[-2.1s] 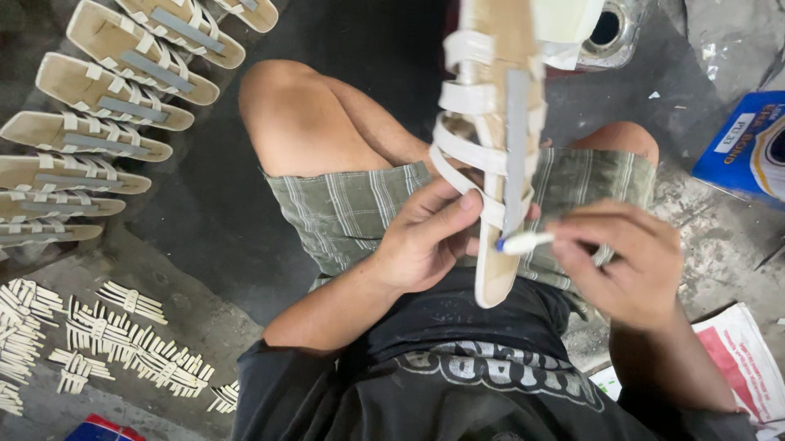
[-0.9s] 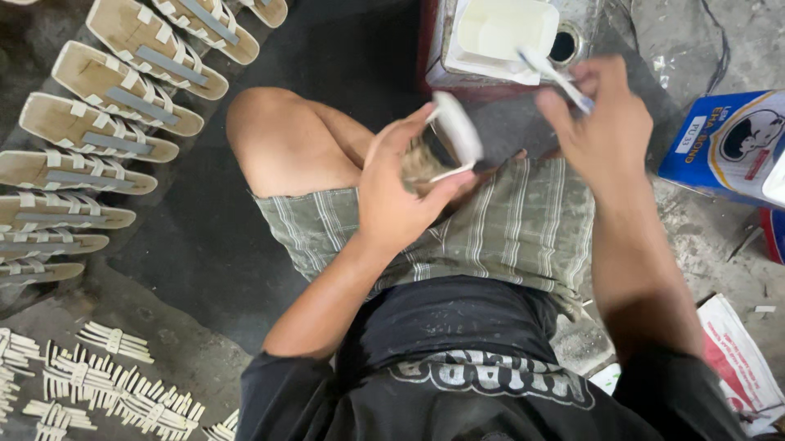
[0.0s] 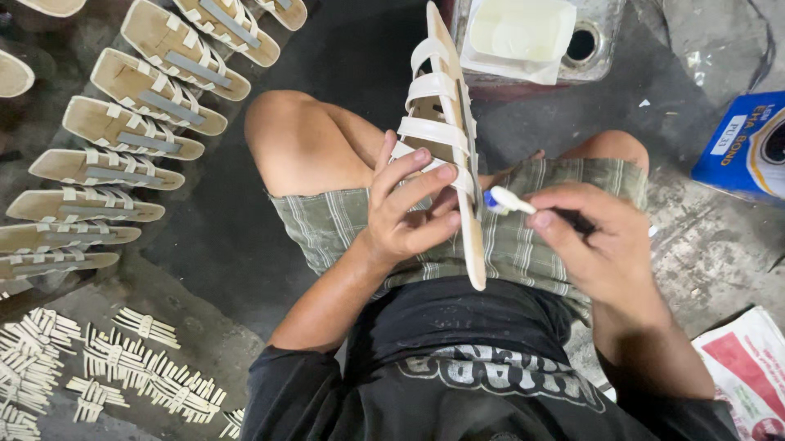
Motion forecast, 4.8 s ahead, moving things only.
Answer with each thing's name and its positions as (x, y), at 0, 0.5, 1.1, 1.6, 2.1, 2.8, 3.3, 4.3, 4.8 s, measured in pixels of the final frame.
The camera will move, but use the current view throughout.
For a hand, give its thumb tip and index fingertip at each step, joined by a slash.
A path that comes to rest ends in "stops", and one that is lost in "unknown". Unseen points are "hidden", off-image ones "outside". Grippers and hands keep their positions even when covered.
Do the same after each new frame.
white and blue toothbrush: (535, 211) (513, 226) (516, 241) (569, 144) (587, 34) (558, 196) (560, 192) (567, 210) (563, 222)
tan sandal with white straps: (454, 141) (452, 141) (464, 150) (467, 172) (458, 192) (519, 228) (510, 241) (489, 261) (489, 261)
left hand: (464, 192)/(457, 213) (467, 189)/(462, 210) (470, 199)/(465, 197) (464, 209)/(439, 144) (425, 190)/(423, 130) (508, 266)/(516, 210) (499, 276)/(509, 206) (478, 276)/(486, 194) (477, 269)/(485, 187)
right hand: (537, 216)/(535, 200) (515, 229)/(520, 218) (519, 243)/(525, 229) (568, 151)/(570, 145) (593, 50)/(594, 43) (559, 205)/(571, 194) (556, 196)/(573, 191) (562, 211)/(573, 198) (559, 216)/(570, 205)

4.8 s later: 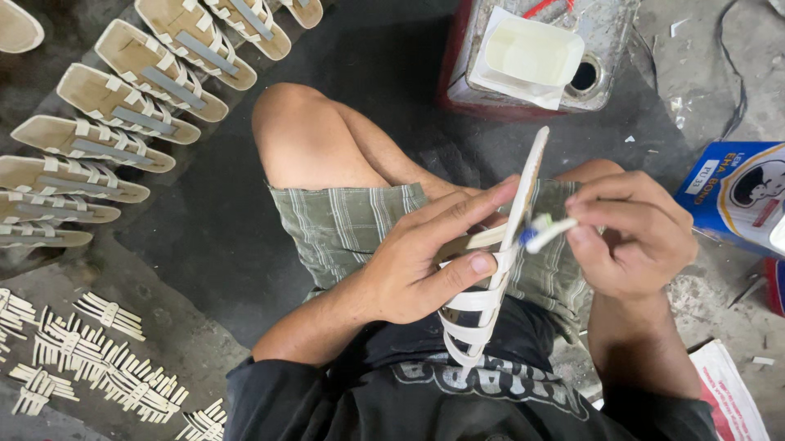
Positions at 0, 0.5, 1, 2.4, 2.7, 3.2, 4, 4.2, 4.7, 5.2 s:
white and blue toothbrush: (569, 224) (551, 238) (551, 238) (568, 171) (541, 209) (541, 239) (544, 257) (578, 101) (605, 109) (539, 210)
tan sandal with white straps: (500, 255) (491, 244) (494, 240) (470, 192) (489, 206) (489, 209) (486, 210) (456, 208) (449, 185) (485, 178)
left hand: (489, 262)/(501, 183) (480, 242)/(485, 163) (485, 236)/(485, 157) (453, 218)/(461, 202) (478, 245)/(478, 225) (479, 246)/(480, 225) (470, 244)/(470, 220) (422, 185)/(467, 174) (400, 181)/(448, 157) (473, 231)/(471, 152)
right hand: (565, 219)/(577, 209) (555, 234)/(565, 221) (551, 235)/(566, 224) (570, 171)/(570, 156) (540, 216)/(546, 207) (545, 234)/(552, 222) (552, 253)/(551, 237) (584, 111)/(589, 101) (591, 103)/(595, 100) (538, 216)/(543, 205)

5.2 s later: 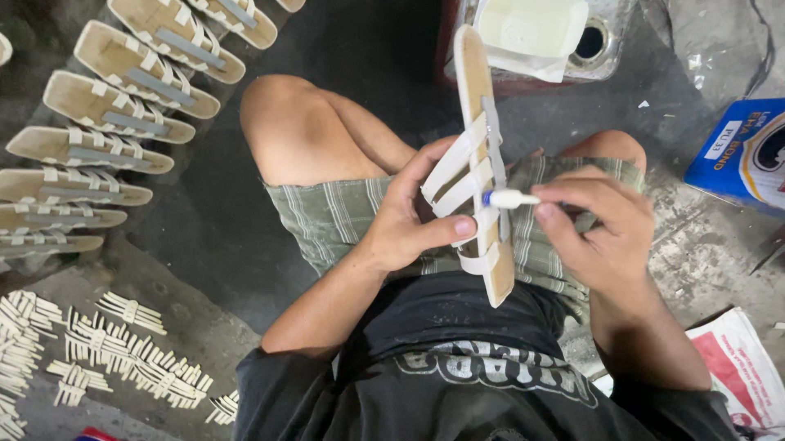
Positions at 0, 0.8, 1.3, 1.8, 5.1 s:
white and blue toothbrush: (540, 200) (546, 223) (546, 241) (537, 219) (642, 176)
left hand: (470, 226)/(466, 142) (470, 228)/(464, 146) (467, 224)/(462, 144) (459, 224)/(455, 146) outside
right hand: (539, 206)/(544, 194) (548, 222)/(556, 211) (542, 236)/(554, 225) (542, 221)/(550, 207) (624, 173)/(613, 172)

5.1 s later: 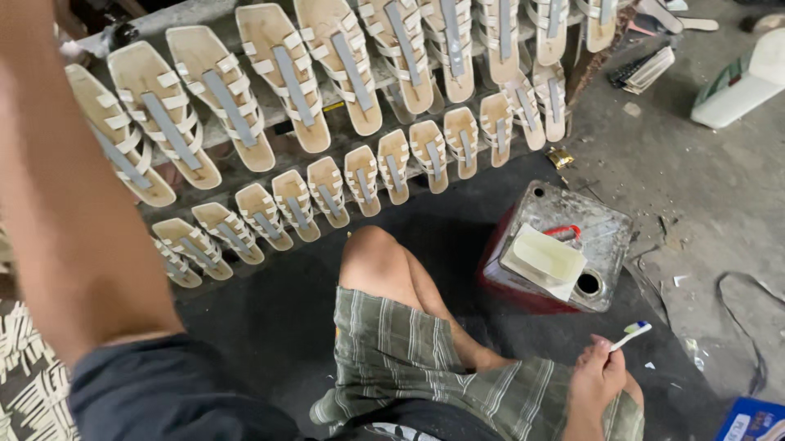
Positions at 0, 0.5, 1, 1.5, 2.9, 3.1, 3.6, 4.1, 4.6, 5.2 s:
white and blue toothbrush: (618, 343) (622, 322) (569, 297) (574, 219) (533, 306) (528, 315) (532, 321) (536, 326) (539, 316) (551, 316)
tan sandal with white straps: hidden (586, 241) (501, 259) (471, 321) (505, 255) (504, 254) (508, 265) (512, 280) (513, 284) (511, 292)
left hand: outside (533, 314)/(547, 327) (481, 212)/(527, 220) (452, 259)/(488, 269) (497, 314)/(496, 280) (495, 313)/(496, 274) (498, 323)/(504, 272) (499, 329)/(510, 267) (501, 316)/(515, 261) (501, 297)/(520, 258)
right hand: (604, 335)/(595, 334) (564, 308)/(584, 322) (541, 310)/(548, 313) (580, 225)/(577, 220) (535, 313)/(539, 304) (531, 321)/(535, 310) (536, 323)/(543, 317) (538, 328)/(549, 324) (539, 321)/(552, 318) (547, 317)/(564, 312)

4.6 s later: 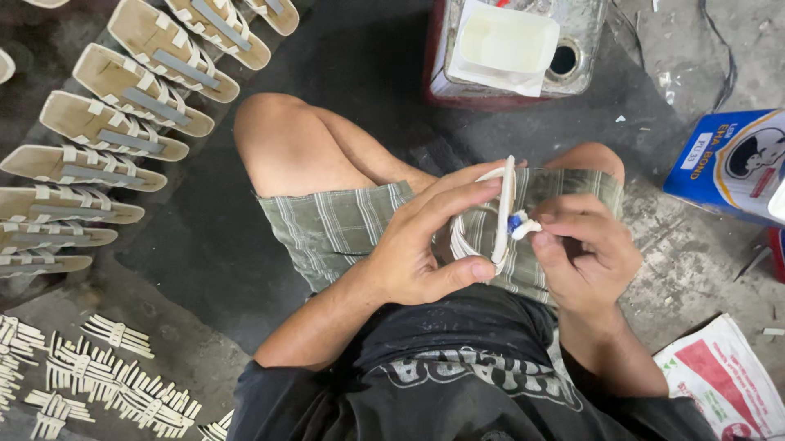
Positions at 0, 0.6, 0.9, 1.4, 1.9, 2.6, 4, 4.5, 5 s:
white and blue toothbrush: (536, 227) (551, 225) (568, 221) (558, 234) (553, 243) (540, 171) (526, 206) (532, 212) (527, 215)
tan sandal with white straps: (497, 225) (498, 245) (487, 250) (476, 257) (471, 255) (457, 248) (473, 233) stops
left hand: (492, 273)/(492, 192) (486, 263)/(497, 184) (473, 250)/(494, 175) (464, 219)/(483, 160) (463, 215)/(480, 158) (416, 172)/(458, 154) (454, 193)/(455, 136) (458, 199)/(455, 140) (455, 203)/(454, 143)
right hand: (537, 233)/(552, 225) (546, 226)/(568, 217) (561, 221)/(581, 210) (563, 228)/(576, 223) (561, 233)/(575, 229) (545, 183)/(549, 176) (527, 203)/(536, 195) (536, 212)/(541, 204) (533, 218)/(539, 207)

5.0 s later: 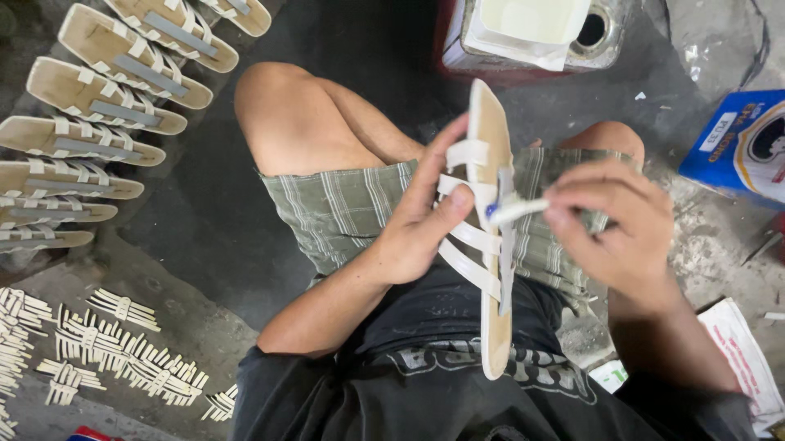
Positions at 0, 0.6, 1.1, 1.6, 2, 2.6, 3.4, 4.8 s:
white and blue toothbrush: (545, 205) (557, 213) (546, 180) (586, 83) outside (535, 187) (540, 216) (576, 226)
tan sandal with white straps: (489, 229) (488, 222) (483, 229) (465, 272) (450, 225) (474, 214) (462, 192) (462, 122)
left hand: (469, 192)/(469, 123) (466, 194)/(456, 123) (445, 192)/(450, 115) (439, 244)/(461, 174) (444, 222)/(424, 130) (474, 218)/(438, 114) (468, 210)/(418, 109) (460, 210)/(476, 150)
right hand: (550, 207)/(559, 196) (558, 212)/(564, 202) (544, 197)/(552, 187) (591, 94)/(594, 90) (596, 15)/(595, 9) (534, 189)/(539, 178) (542, 215)/(553, 205) (518, 244)/(517, 210)

